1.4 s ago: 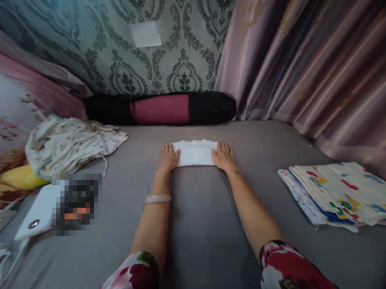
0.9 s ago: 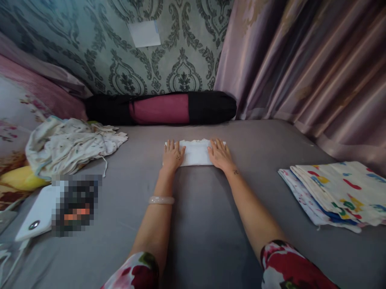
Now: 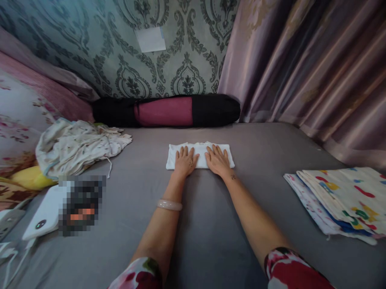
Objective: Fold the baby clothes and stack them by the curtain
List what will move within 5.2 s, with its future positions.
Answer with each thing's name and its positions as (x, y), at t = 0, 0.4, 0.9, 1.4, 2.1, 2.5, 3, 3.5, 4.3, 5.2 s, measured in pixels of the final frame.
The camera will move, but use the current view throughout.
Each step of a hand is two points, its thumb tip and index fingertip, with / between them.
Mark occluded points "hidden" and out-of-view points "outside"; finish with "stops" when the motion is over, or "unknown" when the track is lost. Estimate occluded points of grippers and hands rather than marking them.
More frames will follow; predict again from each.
left hand: (197, 154)/(191, 147) (198, 155)/(192, 148) (200, 156)/(198, 149) (182, 161)/(179, 153) (175, 162)/(174, 158) (170, 162)/(173, 157) (165, 160)/(169, 155) (163, 158)/(165, 152) (179, 161)/(182, 153) (184, 160)/(183, 154)
right hand: (207, 153)/(208, 146) (206, 153)/(207, 147) (203, 155)/(201, 148) (194, 152)/(196, 145) (188, 152)/(191, 146) (179, 154)/(184, 145) (173, 153)/(175, 145) (166, 156)/(168, 147) (185, 155)/(184, 148) (202, 153)/(203, 146)

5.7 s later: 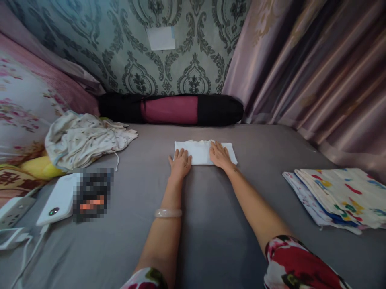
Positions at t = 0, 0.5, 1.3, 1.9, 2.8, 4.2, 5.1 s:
plain white baby garment: (204, 153) (204, 153) (204, 153) (205, 154) (209, 147) (210, 183) (210, 181)
left hand: (190, 157)/(189, 151) (190, 157)/(189, 151) (192, 148)/(189, 143) (183, 145)/(186, 143) (184, 138)/(186, 137) (181, 192)/(188, 188) (207, 173)/(200, 164)
right hand: (212, 148)/(212, 143) (216, 150)/(219, 145) (220, 151)/(222, 145) (222, 145)/(221, 144) (232, 140)/(230, 138) (244, 191)/(235, 189) (213, 175)/(212, 164)

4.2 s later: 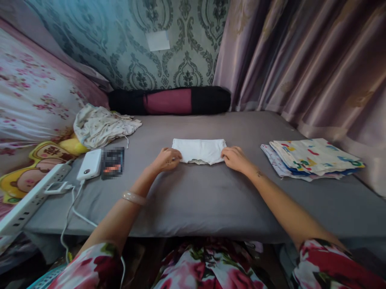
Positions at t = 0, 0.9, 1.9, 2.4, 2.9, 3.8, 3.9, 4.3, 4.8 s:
left hand: (177, 159)/(184, 158) (198, 147)/(194, 142) (186, 144)/(182, 141) (190, 146)/(186, 142) (192, 144)/(188, 141) (196, 147)/(194, 142) (197, 147)/(196, 142) (197, 149)/(198, 144) (184, 149)/(184, 144)
right hand: (226, 157)/(220, 157) (203, 148)/(204, 141) (214, 145)/(217, 139) (209, 147)/(212, 142) (208, 145)/(209, 140) (203, 147)/(204, 141) (202, 147)/(201, 140) (200, 149)/(199, 142) (197, 146)/(196, 140)

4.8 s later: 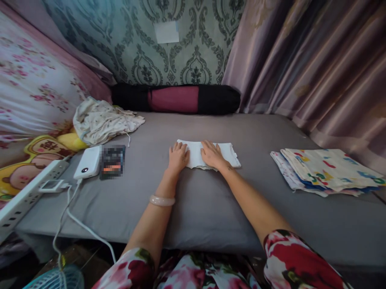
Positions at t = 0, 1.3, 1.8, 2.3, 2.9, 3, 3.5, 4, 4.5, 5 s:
left hand: (188, 151)/(188, 146) (177, 148)/(178, 144) (174, 147)/(176, 144) (170, 145)/(173, 143) (183, 150)/(188, 144) (184, 152)/(190, 145) (185, 152)/(190, 147) (196, 153)/(196, 148) (196, 153)/(196, 148) unknown
right hand: (202, 149)/(201, 143) (181, 149)/(186, 142) (181, 149)/(185, 142) (176, 151)/(177, 142) (187, 149)/(188, 142) (188, 150)/(188, 143) (189, 150)/(191, 143) (201, 150)/(205, 143) (206, 149)/(209, 143) (211, 149)/(215, 144)

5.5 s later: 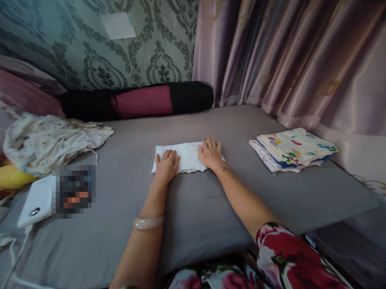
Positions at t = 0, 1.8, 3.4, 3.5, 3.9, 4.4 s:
plain white baby garment: (188, 157) (188, 158) (303, 136) (309, 137) (305, 140) (294, 144)
left hand: (178, 157)/(178, 152) (161, 156)/(157, 157) (278, 133)/(276, 138) (282, 134)/(280, 138) (279, 139)/(275, 142) (280, 146)/(272, 150)
right hand: (199, 146)/(204, 140) (210, 146)/(214, 149) (328, 117)/(326, 122) (332, 119)/(329, 123) (328, 123)/(327, 126) (321, 133)/(321, 131)

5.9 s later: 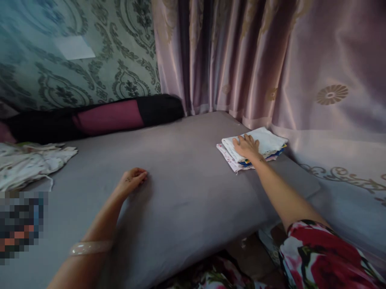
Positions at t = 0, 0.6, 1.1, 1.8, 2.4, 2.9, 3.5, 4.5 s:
white baby garment with small dot print: (27, 163) (27, 163) (27, 163) (27, 163) (27, 163) (78, 157) (133, 150) (180, 155)
left hand: (150, 174)/(148, 174) (139, 180)/(137, 182) (135, 178)/(131, 183) (17, 188)/(16, 188) outside unknown
right hand: (236, 140)/(239, 139) (216, 145)/(219, 138) (159, 167)/(163, 159) (149, 170)/(154, 161) (148, 170)/(153, 162) (148, 170)/(152, 162) (151, 161)/(153, 151) (175, 141)/(172, 143)

